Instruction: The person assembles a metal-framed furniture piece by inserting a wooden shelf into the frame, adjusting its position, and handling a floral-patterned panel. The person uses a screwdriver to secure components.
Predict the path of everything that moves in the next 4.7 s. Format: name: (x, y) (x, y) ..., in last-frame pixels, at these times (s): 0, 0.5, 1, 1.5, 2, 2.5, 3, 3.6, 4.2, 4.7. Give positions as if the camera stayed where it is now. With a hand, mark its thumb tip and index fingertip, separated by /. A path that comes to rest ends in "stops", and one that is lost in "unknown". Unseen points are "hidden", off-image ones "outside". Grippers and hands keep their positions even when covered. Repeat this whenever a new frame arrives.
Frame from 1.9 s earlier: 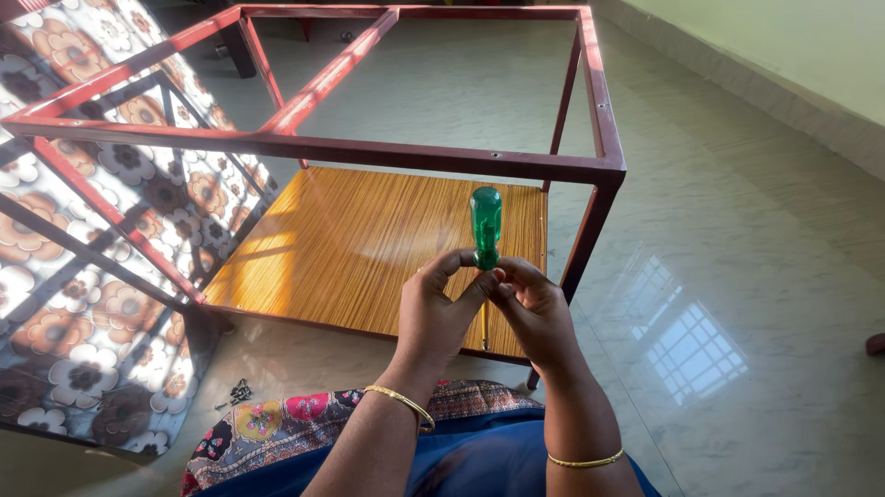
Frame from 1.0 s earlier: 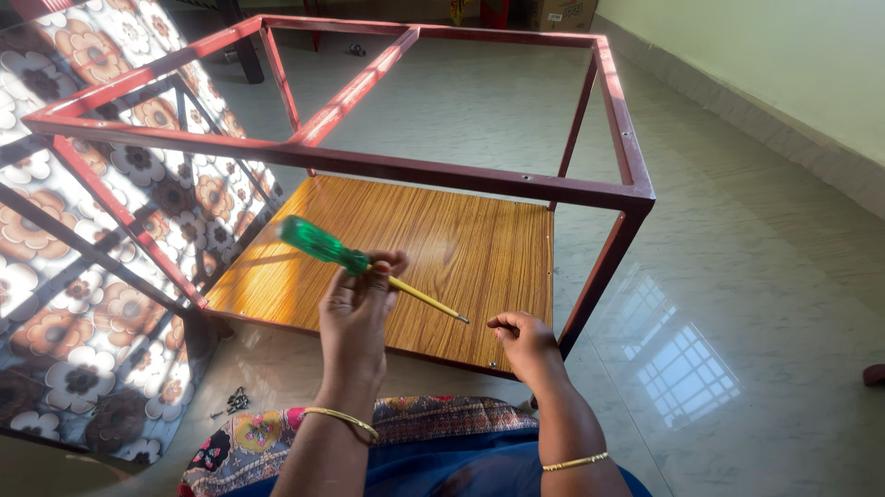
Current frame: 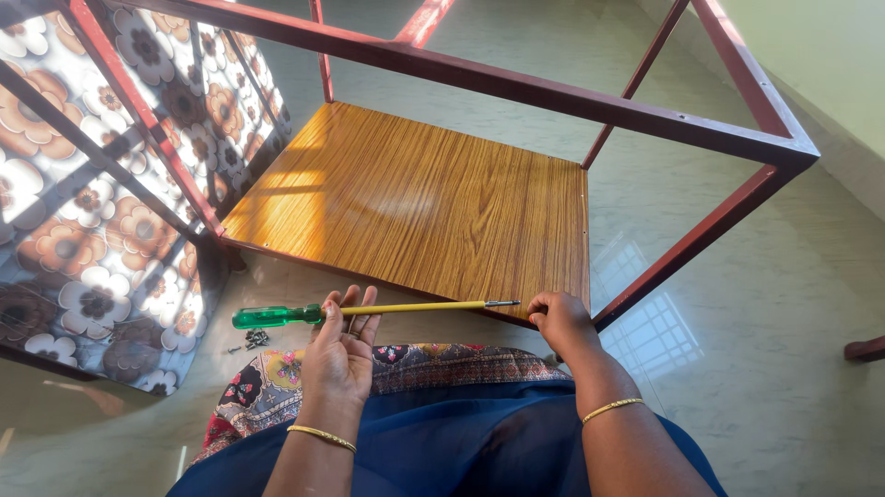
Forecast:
green-handled screwdriver: (366, 311) (361, 312) (268, 304) (85, 339) outside outside (7, 348) (179, 129) (167, 110) (244, 99)
red metal table frame: (463, 75) (463, 75) (463, 75) (463, 75) (463, 75) (463, 75) (463, 75) (463, 75) (444, 90) (461, 94)
left hand: (329, 304)/(338, 300) (327, 305)/(336, 303) (203, 302)/(226, 289) outside/(23, 331) outside outside/(0, 320) outside/(33, 283) (236, 97)/outside (231, 84)/outside (248, 77)/(255, 32)
right hand: (531, 318)/(532, 313) (536, 298)/(532, 291) (519, 288)/(514, 286) (370, 294)/(366, 293) (268, 330)/(239, 335) (261, 325)/(240, 334) (369, 222)/(354, 204) (507, 195)/(554, 79) (533, 197)/(582, 83) (564, 171)/(627, 85)

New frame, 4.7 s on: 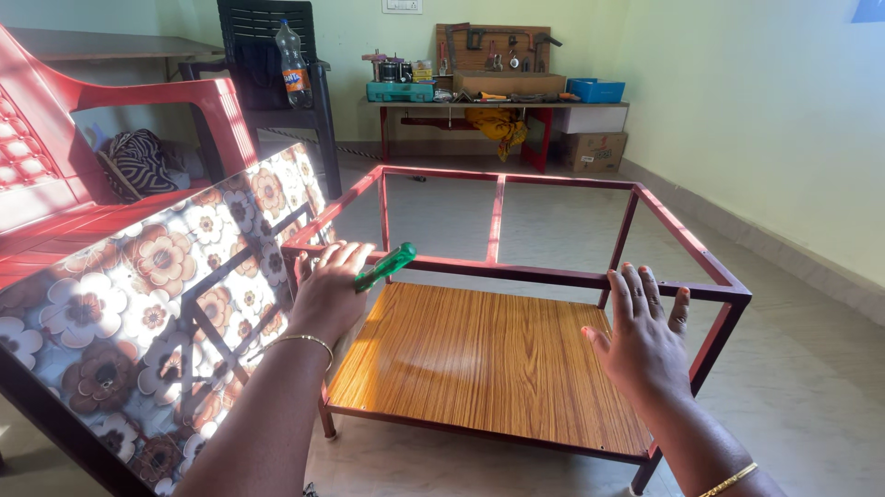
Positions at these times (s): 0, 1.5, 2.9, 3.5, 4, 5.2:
green-handled screwdriver: (354, 286) (363, 311) (357, 432) (377, 459) (369, 475) (413, 480)
left hand: (359, 273)/(366, 246) (389, 297)/(373, 253) (414, 426)/(404, 404) (408, 463)/(418, 440) (420, 469)/(426, 438) (414, 455)/(414, 430)
right hand: (584, 326)/(617, 267) (530, 292)/(546, 277) (508, 429)/(506, 412) (503, 445)/(502, 436) (504, 448)/(503, 441) (509, 457)/(506, 428)

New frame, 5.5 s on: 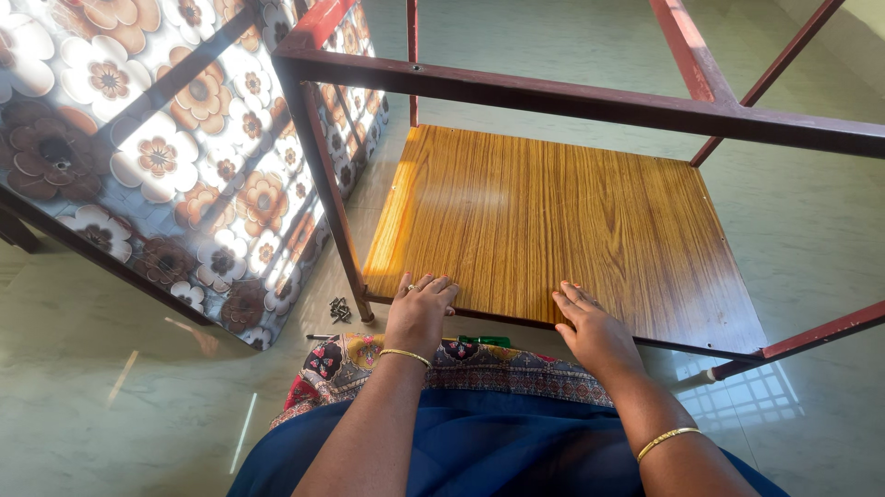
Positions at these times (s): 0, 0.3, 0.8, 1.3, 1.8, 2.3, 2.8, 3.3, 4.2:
left hand: (436, 306)/(454, 285) (449, 306)/(453, 286) (441, 306)/(451, 284) (430, 275)/(422, 269) (378, 278)/(378, 296) (358, 271)/(379, 294) (350, 278)/(376, 290) (351, 281)/(377, 298) (369, 285)/(376, 288)
right hand: (559, 326)/(558, 294) (554, 322)/(546, 302) (550, 321)/(544, 305) (615, 300)/(612, 294) (656, 314)/(642, 332) (690, 327)/(648, 340) (715, 331)/(677, 335) (714, 334)/(679, 342) (725, 338)/(711, 340)

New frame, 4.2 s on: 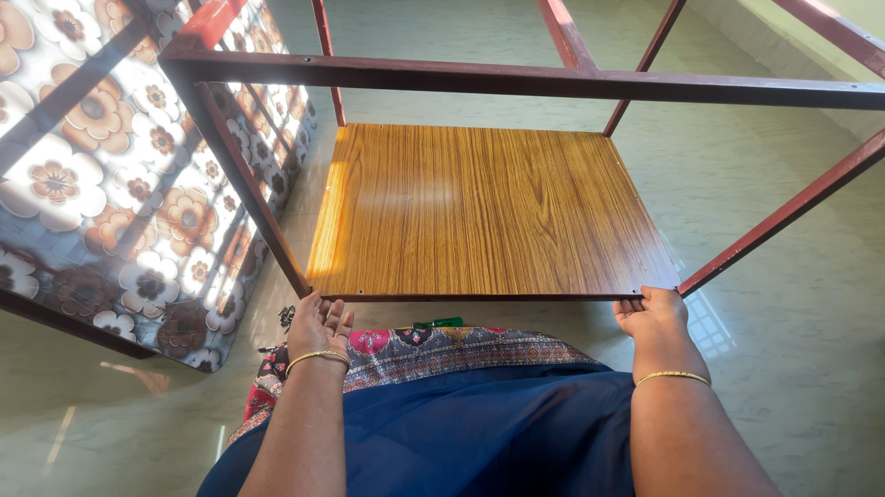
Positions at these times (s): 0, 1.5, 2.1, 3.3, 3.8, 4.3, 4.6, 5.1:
wood-grain shelf board: (480, 204) (481, 203) (484, 201) (490, 180) (495, 188) (499, 189) (503, 196) (497, 200)
left hand: (313, 292)/(321, 294) (305, 286)/(330, 295) (294, 284)/(324, 289) (270, 272)/(304, 246) (277, 266)/(316, 261) (316, 270)/(321, 275) stops
right hand: (652, 286)/(641, 290) (657, 305)/(631, 299) (663, 299)/(638, 294) (582, 229)/(565, 228) (587, 235)/(579, 227) (586, 245)/(581, 228) (591, 249)/(586, 233) (605, 241)/(598, 232)

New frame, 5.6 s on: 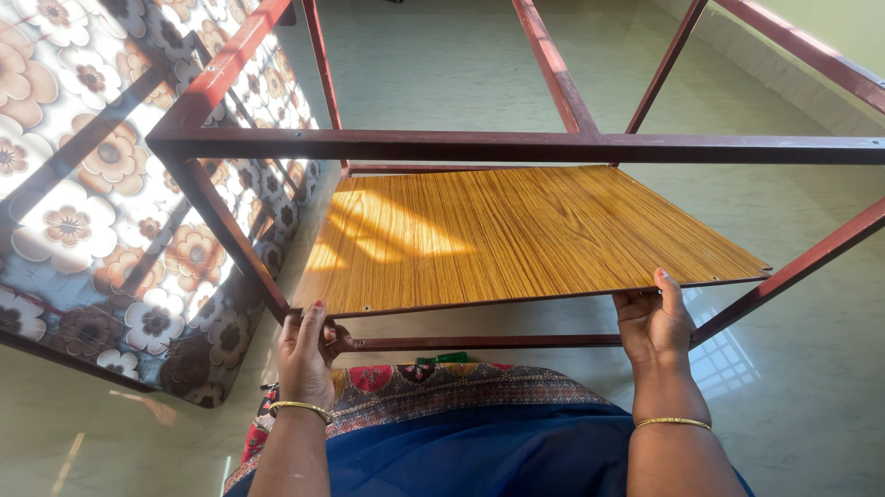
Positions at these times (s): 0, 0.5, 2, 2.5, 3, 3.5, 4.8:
wood-grain shelf board: (505, 232) (506, 233) (551, 218) (550, 229) (550, 216) (554, 158) (547, 142)
left hand: (318, 305)/(320, 311) (308, 301)/(310, 309) (320, 256)/(304, 297) (306, 283)/(269, 296) (213, 211)/(130, 184) (342, 148)/(322, 85) (354, 140)/(338, 131)
right hand: (660, 270)/(652, 256) (677, 266)/(672, 253) (629, 191)/(641, 208) (410, 281)/(403, 250) (412, 235)/(401, 229) (395, 158)/(390, 121) (455, 120)/(424, 60)

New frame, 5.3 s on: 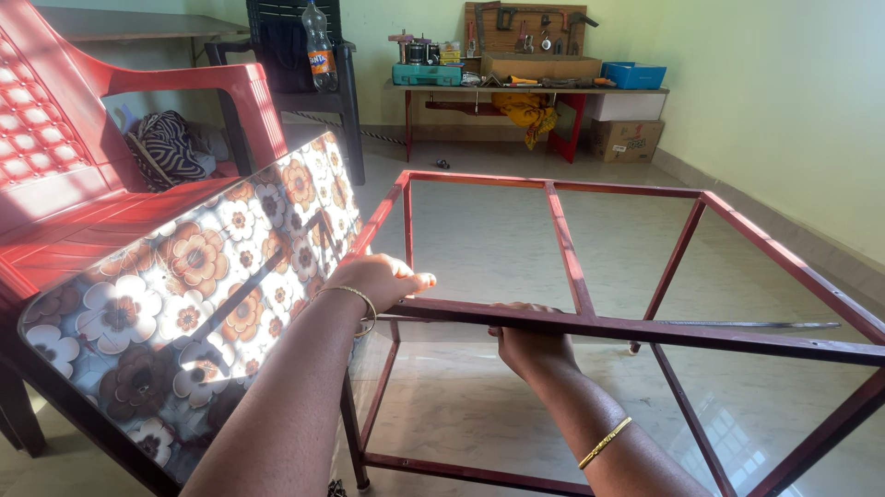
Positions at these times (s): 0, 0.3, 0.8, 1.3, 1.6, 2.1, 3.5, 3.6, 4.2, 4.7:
wood-grain shelf board: (588, 329) (576, 342) (558, 365) (563, 382) (564, 389) (544, 407) (585, 372) (588, 379) (579, 412) (569, 399)
left hand: (431, 280)/(409, 286) (400, 259)/(387, 287) (324, 355)/(320, 355) (387, 386)/(396, 392) (401, 410)/(406, 409) (452, 402)/(440, 393) (477, 338)/(469, 327) (483, 344)/(488, 317) (479, 397)/(499, 366) (480, 393)/(486, 371)
right hand: (500, 326)/(499, 325) (493, 341)/(490, 340) (504, 384)/(474, 368) (519, 413)/(491, 400) (543, 426)/(514, 412) (593, 440)/(571, 411) (674, 378)/(671, 350) (679, 385)/(676, 360) (666, 478)/(637, 403) (677, 459)/(643, 406)

